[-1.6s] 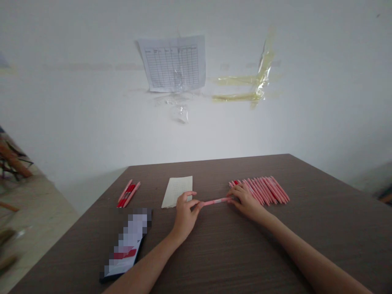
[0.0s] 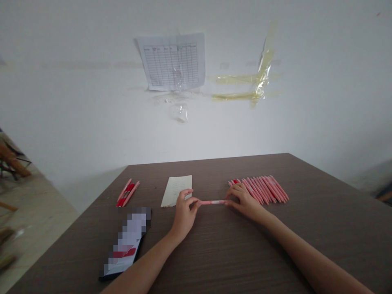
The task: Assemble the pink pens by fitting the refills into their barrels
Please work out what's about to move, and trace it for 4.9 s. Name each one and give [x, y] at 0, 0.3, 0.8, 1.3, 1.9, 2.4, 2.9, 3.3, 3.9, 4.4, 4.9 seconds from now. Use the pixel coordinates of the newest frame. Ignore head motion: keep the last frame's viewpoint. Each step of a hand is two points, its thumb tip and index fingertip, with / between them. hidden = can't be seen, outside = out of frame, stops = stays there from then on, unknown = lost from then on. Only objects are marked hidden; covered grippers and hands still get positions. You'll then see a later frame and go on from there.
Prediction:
pink pen body with refill: [206, 203] [206, 202] [206, 202] [207, 202] [207, 203] [207, 203] [207, 202] [206, 205] [211, 203] [237, 202] [236, 201]
pink pen barrel: [222, 203] [223, 200] [222, 200] [224, 199] [224, 200] [223, 200] [223, 200] [223, 203] [227, 192] [243, 190] [246, 189]
left hand: [199, 200]/[201, 202] [199, 201]/[201, 202] [198, 200]/[200, 203] [201, 202]/[201, 201] [201, 203]/[201, 205] [201, 202]/[201, 206] [202, 202]/[202, 203] [198, 203]/[200, 208] [204, 207]/[204, 204] [202, 210]/[202, 205] [201, 208]/[197, 197]
right hand: [226, 202]/[227, 200] [227, 200]/[228, 201] [226, 201]/[227, 200] [227, 200]/[228, 199] [227, 198]/[228, 202] [227, 201]/[227, 201] [226, 202]/[225, 201] [225, 204]/[224, 206] [233, 189]/[231, 190] [245, 178]/[245, 178] [252, 175]/[253, 182]

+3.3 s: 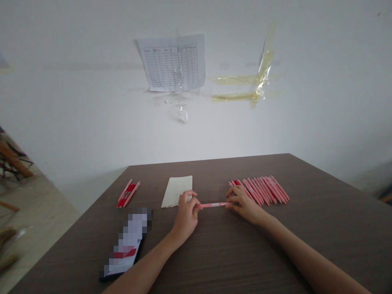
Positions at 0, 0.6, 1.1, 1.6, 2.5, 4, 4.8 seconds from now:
pink pen body with refill: [206, 206] [212, 204] [237, 203] [237, 202] [236, 203] [244, 212] [246, 212]
pink pen barrel: [223, 204] [227, 193] [243, 191] [246, 190] [246, 190] [236, 199] [235, 198]
left hand: [198, 204]/[200, 208] [204, 208]/[204, 205] [202, 211]/[202, 206] [201, 209]/[198, 198] [204, 210]/[198, 199] stops
right hand: [225, 205]/[224, 206] [233, 190]/[231, 190] [245, 179]/[245, 179] [252, 176]/[253, 182] [253, 177]/[250, 179] [232, 190]/[230, 186] [234, 198]/[229, 191]

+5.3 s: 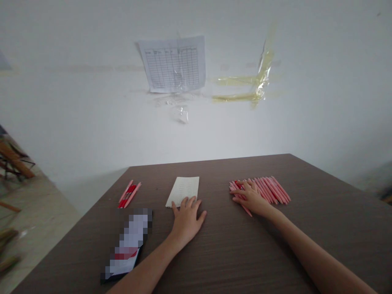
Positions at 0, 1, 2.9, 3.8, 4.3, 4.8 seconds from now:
pink pen body with refill: [247, 211] [245, 207] [239, 198] [239, 198] [239, 198] hidden
pink pen barrel: [236, 198] [234, 191] [232, 188] stops
cream paper sheet: [184, 192] [194, 196] stops
pink pen: [133, 195] [133, 195] [137, 189] [170, 195] [193, 199] [213, 209]
left hand: [204, 211]/[202, 202] [205, 212]/[203, 201] [135, 192]/[133, 193] unknown
right hand: [234, 197]/[231, 192] [235, 196]/[231, 186] [222, 211]/[215, 203] [222, 211]/[215, 203] [223, 210]/[217, 202] [225, 207]/[219, 203]

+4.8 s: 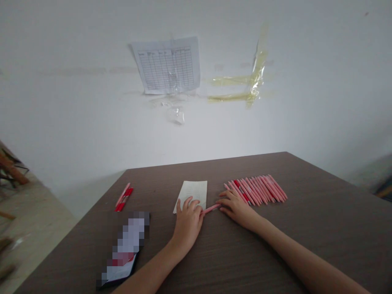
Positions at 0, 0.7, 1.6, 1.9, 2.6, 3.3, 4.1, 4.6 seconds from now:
cream paper sheet: [192, 197] [184, 195] [177, 196] stops
left hand: [202, 212]/[203, 213] [198, 213]/[197, 209] [199, 213]/[201, 212] [198, 211]/[199, 211] [196, 208]/[198, 211] [194, 210]/[198, 215] [197, 208]/[196, 210] [200, 208]/[199, 206]
right hand: [221, 208]/[216, 204] [227, 200]/[222, 199] [225, 201]/[220, 200] [225, 202]/[220, 201] [222, 206]/[221, 206] [223, 204]/[222, 208] [223, 198]/[220, 197] [223, 199]/[223, 202]

